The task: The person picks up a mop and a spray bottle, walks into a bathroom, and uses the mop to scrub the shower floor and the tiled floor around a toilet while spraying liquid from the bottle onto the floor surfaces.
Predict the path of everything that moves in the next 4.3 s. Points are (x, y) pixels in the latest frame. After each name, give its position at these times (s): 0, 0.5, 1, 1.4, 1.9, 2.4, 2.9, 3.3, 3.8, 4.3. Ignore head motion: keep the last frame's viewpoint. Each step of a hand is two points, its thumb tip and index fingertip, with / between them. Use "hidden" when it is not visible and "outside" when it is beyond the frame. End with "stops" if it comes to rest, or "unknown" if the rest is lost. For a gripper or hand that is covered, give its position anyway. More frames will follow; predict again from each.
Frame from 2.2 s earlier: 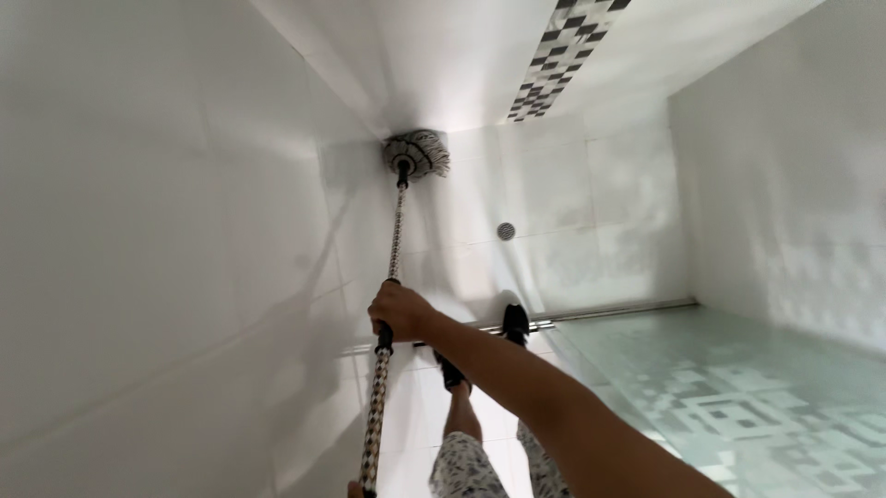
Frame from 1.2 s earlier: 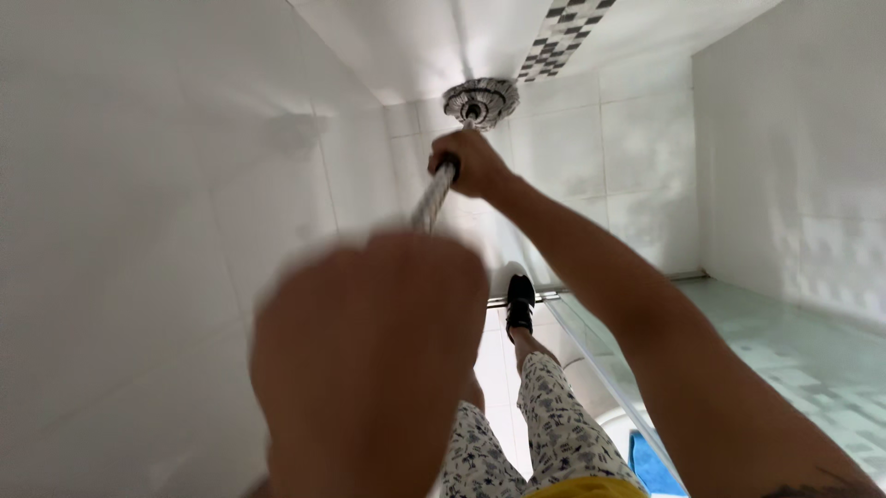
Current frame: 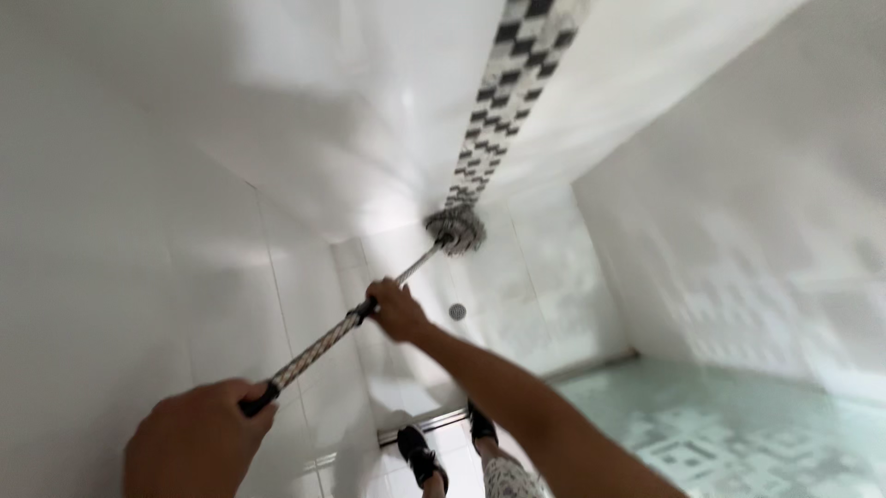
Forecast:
string mop with patterned handle: (395, 284) (514, 246) (494, 278) (445, 309) (516, 271) (530, 317) (522, 365) (515, 276) (458, 291) (301, 337)
left hand: (273, 422)/(257, 415) (457, 302)/(443, 309) (421, 376)/(415, 365) (395, 368)/(391, 375) (470, 332)/(466, 320) (458, 336)/(450, 345) (443, 405)/(448, 396) (481, 368)/(480, 331) (404, 366)/(398, 366) (234, 494)/outside
right hand: (361, 317)/(371, 305) (493, 274)/(499, 247) (444, 320)/(458, 314) (397, 363)/(399, 357) (486, 313)/(492, 296) (477, 330)/(494, 336) (483, 391)/(485, 384) (487, 322)/(494, 317) (428, 329)/(437, 320) (290, 348)/(289, 342)

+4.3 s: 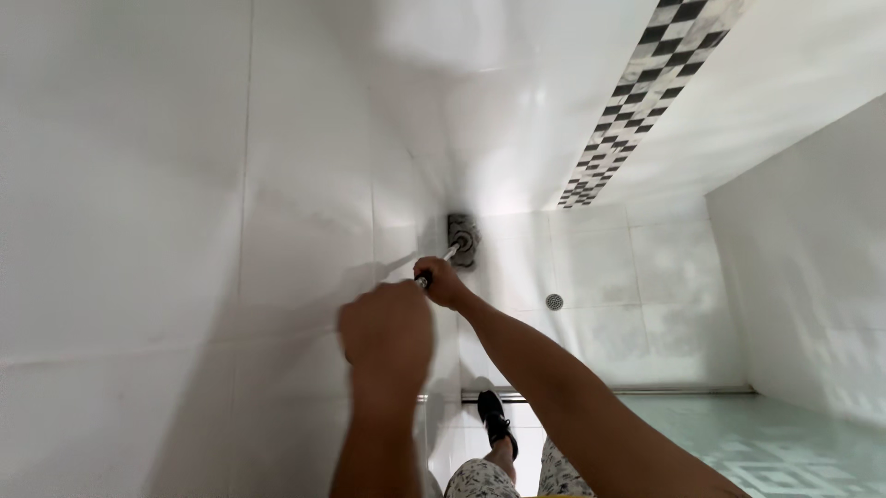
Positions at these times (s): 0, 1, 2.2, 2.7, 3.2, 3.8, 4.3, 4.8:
string mop with patterned handle: (440, 263) (458, 288) (544, 263) (530, 263) (537, 267) (660, 255) (641, 221) (668, 251)
left hand: (407, 322)/(405, 329) (416, 314)/(404, 315) (491, 306)/(477, 308) (451, 332)/(444, 320) (463, 330)/(456, 319) (593, 330)/(588, 316) (590, 250)/(577, 241) (609, 263)/(614, 251)
right hand: (421, 283)/(422, 278) (427, 299)/(431, 302) (471, 300)/(477, 294) (445, 324)/(451, 324) (453, 321)/(461, 323) (594, 313)/(597, 305) (624, 239)/(628, 225) (634, 258)/(645, 266)

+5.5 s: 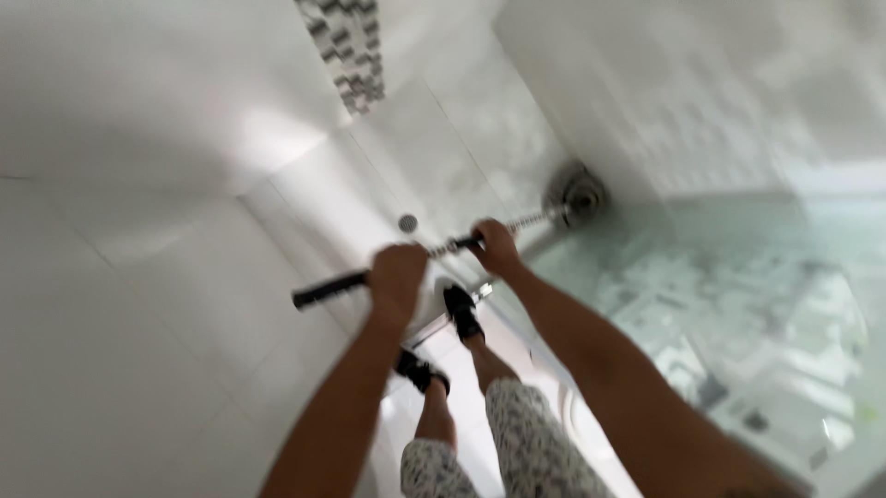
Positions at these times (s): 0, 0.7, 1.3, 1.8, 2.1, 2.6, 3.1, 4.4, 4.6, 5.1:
string mop with patterned handle: (487, 237) (467, 224) (445, 169) (498, 283) (479, 268) (432, 221) (472, 266) (394, 245) (473, 229) (394, 247)
left hand: (419, 254)/(417, 260) (416, 286)/(399, 295) (424, 250)/(418, 256) (448, 362)/(434, 355) (440, 371)/(433, 370) (420, 333)/(407, 321) (414, 354)/(400, 352) (301, 341)/(299, 350) (426, 340)/(422, 313) (304, 320)/(299, 345)
right hand: (470, 244)/(476, 234) (447, 252)/(447, 242) (441, 206)/(441, 195) (479, 320)/(490, 308) (466, 313)/(471, 301) (429, 267)/(427, 251) (453, 300)/(460, 293) (369, 278)/(387, 267) (457, 264)/(471, 249) (377, 284)/(385, 266)

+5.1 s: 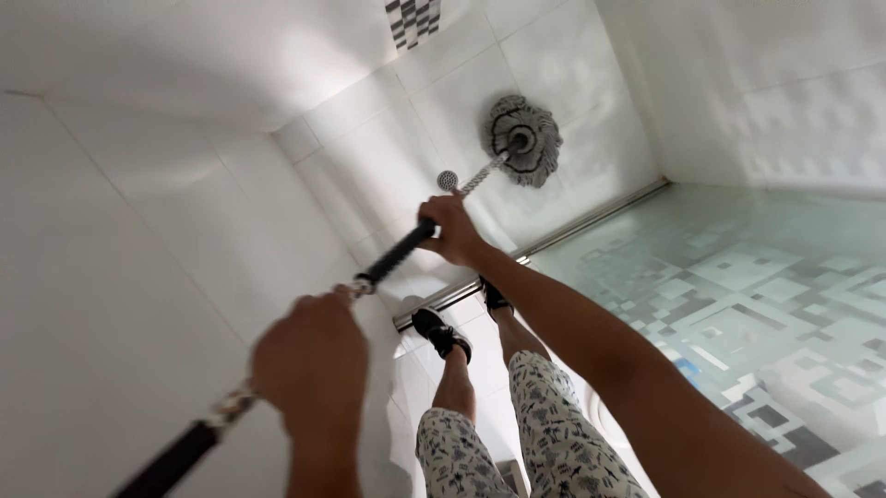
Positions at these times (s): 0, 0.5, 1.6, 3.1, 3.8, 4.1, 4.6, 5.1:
string mop with patterned handle: (446, 208) (533, 189) (464, 225) (567, 254) (479, 291) (513, 276) (488, 265) (472, 255)
left hand: (341, 290)/(334, 317) (408, 262)/(417, 245) (335, 346)/(335, 351) (468, 336)/(468, 330) (327, 417)/(344, 380) (383, 368)/(407, 344) (398, 445)/(392, 406) (421, 467)/(410, 422)
right hand: (417, 242)/(429, 224) (507, 195)/(518, 192) (429, 230)/(446, 233) (532, 253)/(553, 259) (430, 292)/(459, 300) (491, 286)/(493, 283) (467, 288)/(466, 291) (455, 295)/(453, 288)

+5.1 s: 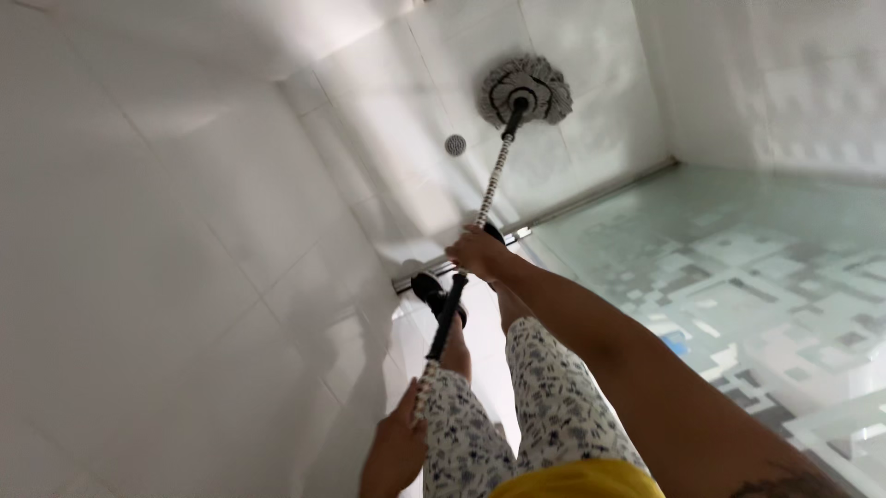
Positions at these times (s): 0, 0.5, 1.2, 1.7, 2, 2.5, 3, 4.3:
string mop with patterned handle: (478, 228) (528, 183) (450, 372) (457, 401) (391, 324) (474, 259) (353, 319) (403, 307)
left hand: (420, 426)/(411, 385) (513, 275)/(518, 259) (529, 349)/(527, 326) (521, 388)/(500, 387) (449, 304)/(439, 310) (523, 250)/(506, 253) (416, 292)/(406, 306) (453, 314)/(449, 317)
right hand: (458, 267)/(456, 261) (495, 256)/(510, 228) outside outside outside (512, 481)/(541, 495) outside (492, 476)/(512, 483)

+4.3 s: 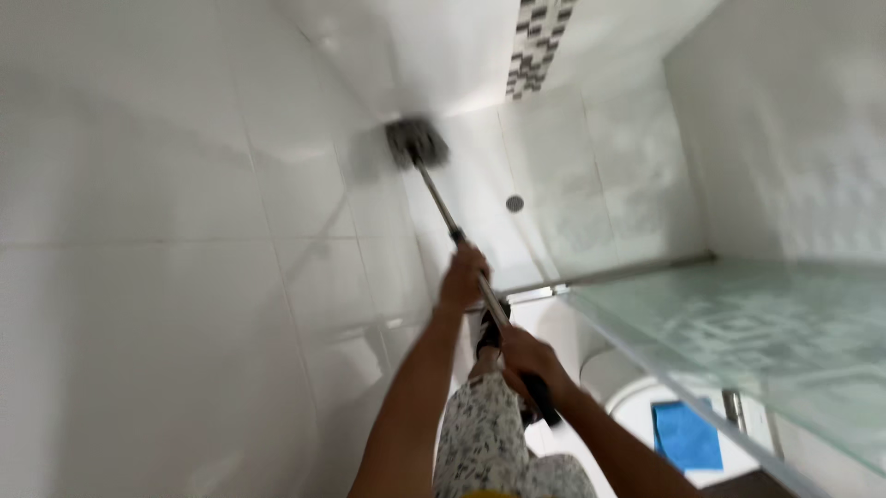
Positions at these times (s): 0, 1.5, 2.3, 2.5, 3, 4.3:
string mop with patterned handle: (458, 235) (516, 370) (458, 234) (513, 229) (485, 237) (483, 241)
left hand: (490, 272)/(487, 271) (562, 382)/(540, 395) (486, 262)/(473, 264) (535, 246)/(521, 248) (507, 254)/(496, 260) (499, 231)/(479, 244)
right hand: (500, 367)/(515, 371) outside (510, 346)/(520, 354) (536, 355)/(555, 370) (522, 363)/(539, 372) (527, 248)/(526, 274)

